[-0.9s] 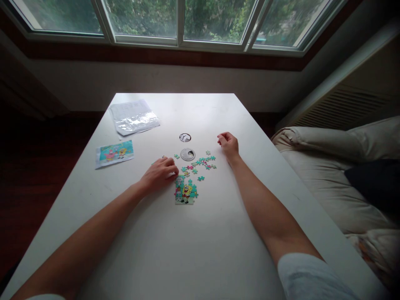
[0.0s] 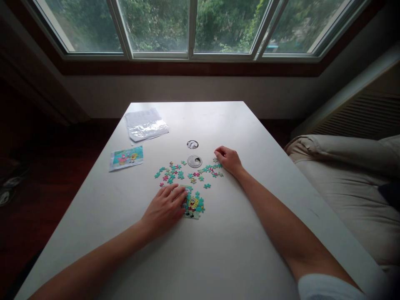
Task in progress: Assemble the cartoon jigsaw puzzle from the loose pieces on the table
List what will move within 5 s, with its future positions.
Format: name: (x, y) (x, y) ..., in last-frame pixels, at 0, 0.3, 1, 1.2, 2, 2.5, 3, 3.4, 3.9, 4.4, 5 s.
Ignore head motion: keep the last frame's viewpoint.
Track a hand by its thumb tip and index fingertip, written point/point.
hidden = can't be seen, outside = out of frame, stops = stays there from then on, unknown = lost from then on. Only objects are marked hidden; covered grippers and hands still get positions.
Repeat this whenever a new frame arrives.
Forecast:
left hand: (183, 207)/(188, 194) (187, 216)/(191, 195) (188, 214)/(192, 195) (183, 207)/(187, 193) (173, 193)/(177, 187) (170, 188)/(173, 184) (168, 186)/(172, 184) (165, 185)/(170, 182) (167, 185)/(170, 183) (163, 179)/(167, 178) (160, 179)/(161, 169)

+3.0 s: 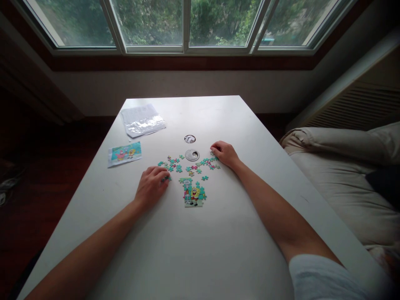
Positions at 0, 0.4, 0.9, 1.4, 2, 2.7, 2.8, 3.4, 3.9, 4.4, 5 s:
left hand: (167, 179)/(171, 177) (164, 178)/(169, 176) (166, 178)/(169, 177) (162, 173)/(166, 172) (159, 173)/(160, 163) (158, 172)/(159, 164) (159, 173)/(160, 165) (169, 183)/(173, 172) (166, 179)/(171, 173) (163, 177)/(169, 170) (171, 181)/(176, 171)

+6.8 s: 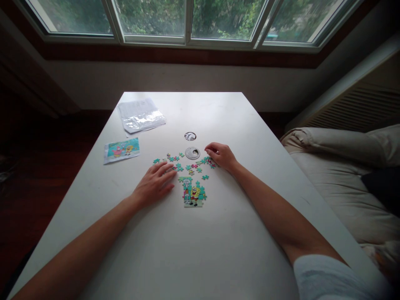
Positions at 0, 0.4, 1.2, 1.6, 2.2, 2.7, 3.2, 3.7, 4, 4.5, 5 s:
pink and teal puzzle piece: (209, 163) (209, 163) (208, 163) (206, 161) (189, 170) (185, 178) (179, 186) (180, 177) (179, 179) (178, 182) (181, 189)
left hand: (172, 184)/(177, 173) (171, 183)/(177, 174) (168, 180)/(174, 173) (168, 180)/(174, 173) (168, 180)/(175, 172) (168, 180)/(174, 173) (168, 180)/(174, 173) (171, 181)/(175, 177) (177, 181)/(178, 182) (176, 180)/(175, 185) (179, 185)/(178, 190)
right hand: (208, 151)/(206, 152) (212, 152)/(211, 153) (209, 165)/(208, 163) (209, 164)/(209, 165) (191, 173)/(187, 168) (188, 180)/(183, 178) (183, 185)/(179, 186) (182, 178)/(184, 175) (180, 179)/(183, 178) (183, 174)/(184, 177) (185, 171)/(185, 174)

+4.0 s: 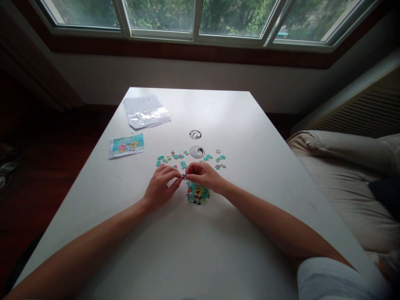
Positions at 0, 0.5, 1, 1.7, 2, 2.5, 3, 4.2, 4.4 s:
pink and teal puzzle piece: (184, 177) (182, 180) (185, 187) (186, 189) (188, 190) (191, 191) (192, 192) (190, 188) (190, 188)
bright pink puzzle piece: (200, 164) (200, 164) (200, 164) (200, 164) (200, 164) (200, 164) (200, 164) (199, 165) (193, 171)
left hand: (182, 179)/(182, 180) (180, 178)/(179, 183) (183, 183)/(182, 188) (184, 187)/(183, 189) (184, 189)/(187, 189) (185, 197)/(194, 195) (185, 200)/(194, 195) (180, 190)/(185, 190) (179, 187)/(182, 188)
right hand: (186, 177)/(188, 176) (188, 172)/(188, 175) (190, 169)/(190, 172) (189, 170)/(190, 173) (191, 168)/(191, 171) (223, 139)/(220, 142) (209, 158)/(207, 158) (199, 164)/(199, 166) (196, 170)/(193, 173)

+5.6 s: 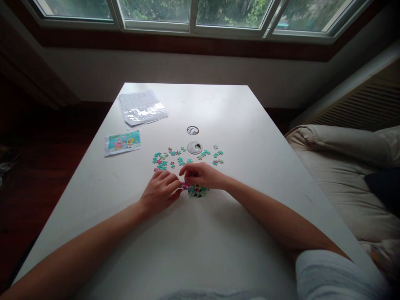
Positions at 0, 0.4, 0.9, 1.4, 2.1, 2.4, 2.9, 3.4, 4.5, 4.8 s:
left hand: (180, 188)/(180, 188) (181, 191)/(185, 191) (183, 191)/(184, 192) (183, 191)/(184, 191) (185, 192)/(184, 192) (185, 196)/(187, 194) (185, 197)/(191, 194) (173, 169)/(175, 164) (173, 168)/(176, 164) (172, 168)/(173, 166)
right hand: (187, 182)/(181, 177) (186, 181)/(181, 178) (190, 166)/(188, 166) (190, 169)/(188, 170) stops

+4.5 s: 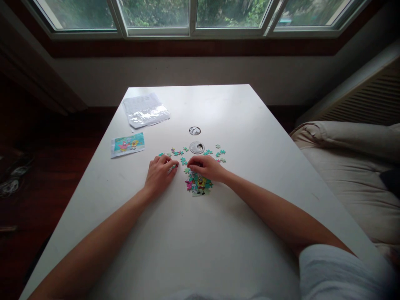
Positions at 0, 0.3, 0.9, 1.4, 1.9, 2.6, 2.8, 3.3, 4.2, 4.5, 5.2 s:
pink and green puzzle piece: (176, 166) (176, 167) (177, 174) (181, 169) (183, 172) (185, 171) (188, 169) (189, 174) (187, 176) (187, 177) hidden
left hand: (176, 168)/(179, 164) (175, 168)/(177, 166) (176, 177)/(178, 175) (177, 171)/(181, 167) (180, 172)/(179, 173) (178, 172)/(176, 175) (191, 199)/(192, 198) (193, 205)/(199, 197) (190, 201)/(196, 198) (189, 202)/(197, 198) (187, 190)/(193, 181)
right hand: (191, 168)/(189, 169) (191, 168)/(189, 169) (191, 168)/(189, 169) (191, 168)/(189, 169) (186, 175)/(187, 176) (189, 172)/(183, 169) (190, 169)/(188, 167) (190, 171)/(188, 172) (189, 172)/(188, 174) (188, 172)/(187, 174) (193, 162)/(190, 163)

